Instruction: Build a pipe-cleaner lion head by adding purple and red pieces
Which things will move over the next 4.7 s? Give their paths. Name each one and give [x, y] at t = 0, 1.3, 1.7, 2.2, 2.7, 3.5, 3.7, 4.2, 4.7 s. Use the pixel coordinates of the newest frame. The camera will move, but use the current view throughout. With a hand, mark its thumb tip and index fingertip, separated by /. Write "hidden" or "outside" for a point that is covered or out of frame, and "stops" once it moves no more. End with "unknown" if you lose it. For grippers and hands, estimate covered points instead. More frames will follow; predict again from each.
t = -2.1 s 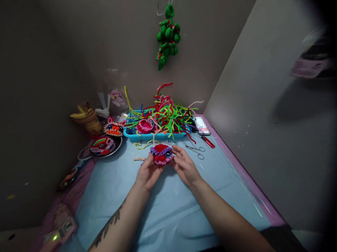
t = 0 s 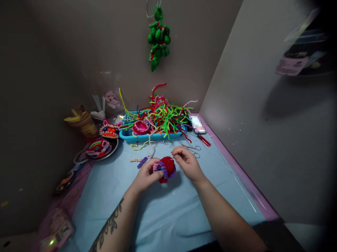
red and purple pipe-cleaner lion head: [165, 169] [162, 165] [162, 166] [139, 152] [158, 156] [153, 155] [157, 156] [159, 154] [164, 155]
left hand: [165, 173]/[164, 167] [155, 166]/[161, 159] [158, 164]/[163, 160] [128, 152]/[134, 146] [156, 165]/[157, 151] [154, 164]/[153, 151] [160, 165]/[157, 152] [160, 161]/[157, 154] [164, 165]/[166, 159]
right hand: [175, 155]/[173, 156] [171, 157]/[167, 153] [169, 161]/[167, 156] [175, 149]/[172, 145] [161, 166]/[165, 146] [167, 163]/[172, 145] [162, 167]/[167, 146] [163, 163]/[169, 146] [163, 164]/[170, 144]

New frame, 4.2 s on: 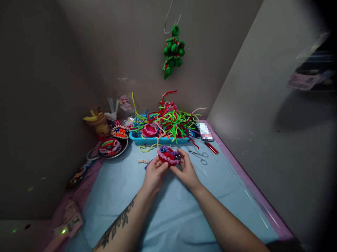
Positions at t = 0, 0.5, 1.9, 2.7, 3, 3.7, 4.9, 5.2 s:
red and purple pipe-cleaner lion head: [168, 156] [172, 157] [166, 164] stops
short folded purple pipe-cleaner piece: [147, 167] [147, 167] [153, 154] [145, 154] [145, 157] [143, 157] [142, 160] [139, 159]
left hand: [169, 163]/[166, 156] [173, 168]/[175, 162] [155, 156]/[157, 154] [147, 153]/[147, 149] [146, 154]/[147, 152] [145, 154]/[145, 153] [145, 154]/[144, 153] [142, 153]/[142, 151]
right hand: [171, 166]/[177, 150] [171, 166]/[178, 148] [177, 164]/[171, 154] [187, 124]/[184, 123] [166, 105]/[164, 105] [148, 119]/[148, 117] [152, 97]/[153, 98] [159, 89]/[159, 91]

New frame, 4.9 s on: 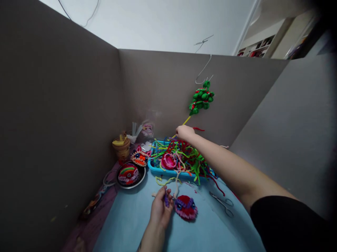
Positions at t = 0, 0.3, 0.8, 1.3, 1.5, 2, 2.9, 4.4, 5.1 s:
short folded purple pipe-cleaner piece: [166, 200] [164, 195] [163, 193] [157, 202] [155, 206] [148, 216] stops
long purple pipe cleaner: hidden [187, 132] [227, 152] [229, 248] outside outside outside outside outside
left hand: [166, 189]/[165, 188] [163, 187]/[163, 185] [166, 185]/[164, 183] [165, 213]/[164, 208] [171, 229]/[170, 217] outside/[210, 249] outside [190, 223]/[187, 232] [192, 234]/[195, 239]
right hand: [178, 129]/[178, 129] [189, 125]/[187, 126] [232, 156]/[225, 153] [211, 211]/[207, 206] [208, 219]/[204, 214] outside [209, 244]/[208, 251] [198, 217]/[192, 216] outside/[214, 247]

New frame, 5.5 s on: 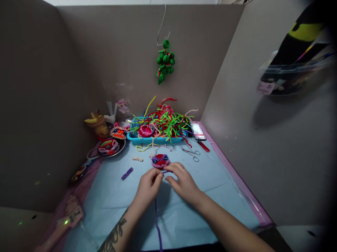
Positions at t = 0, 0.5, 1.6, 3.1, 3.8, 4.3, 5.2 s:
long purple pipe cleaner: [156, 210] [164, 179] [161, 173] [163, 173] [161, 176] [160, 177] [159, 178]
left hand: [162, 174]/[162, 180] [157, 179]/[160, 184] [158, 189]/[157, 176] [166, 182]/[164, 179] [164, 184]/[164, 186] [163, 185]/[162, 190] [162, 182]/[161, 186]
right hand: [168, 178]/[163, 170] [168, 180]/[166, 182] [182, 162]/[181, 165] [166, 175]/[166, 180] [165, 179]/[163, 182] [165, 181]/[162, 184] [167, 178]/[164, 181]

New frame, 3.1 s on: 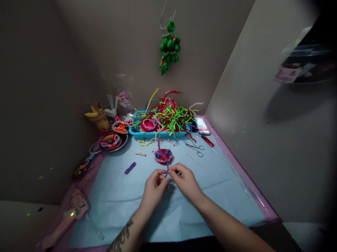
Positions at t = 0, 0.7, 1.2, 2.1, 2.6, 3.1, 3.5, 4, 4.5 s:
long purple pipe cleaner: [167, 168] [165, 171] [163, 172] [162, 173] [164, 172] [156, 173] [155, 172] [154, 172] [135, 156]
left hand: [169, 176]/[167, 174] [167, 178]/[167, 181] [166, 179]/[165, 184] [166, 177]/[165, 181] [165, 179]/[167, 184] [162, 172]/[164, 175] [159, 171]/[162, 173] [159, 170]/[162, 172] [147, 153]/[149, 154]
right hand: [170, 170]/[169, 175] [169, 174]/[166, 177] [169, 176]/[166, 178] [170, 172]/[168, 176] [169, 174]/[166, 176] [168, 174]/[165, 178] [166, 174]/[162, 176] [166, 172]/[164, 175] [176, 150]/[173, 152]

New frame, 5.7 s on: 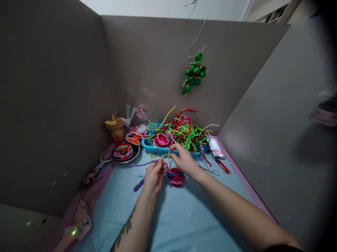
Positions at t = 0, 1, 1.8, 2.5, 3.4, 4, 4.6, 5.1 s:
long purple pipe cleaner: [154, 162] [187, 179] [195, 200] [199, 206] [175, 226] [182, 210] [198, 204] [156, 215]
thin metal rod: [211, 188] [211, 188] [211, 188] [211, 188] [211, 188] [211, 188] [201, 176] [195, 169]
left hand: [163, 159]/[163, 161] [172, 164]/[169, 167] [150, 183]/[148, 182] [144, 187]/[140, 191] [123, 131]/[124, 130] [130, 129]/[130, 135] [183, 202]/[189, 199] [179, 180]/[182, 178]
right hand: [170, 153]/[169, 152] [193, 192]/[187, 187] [217, 205]/[208, 202] [225, 204]/[224, 209] [207, 219]/[205, 224] [211, 212]/[210, 216] [200, 183]/[198, 175] [203, 174]/[197, 170]

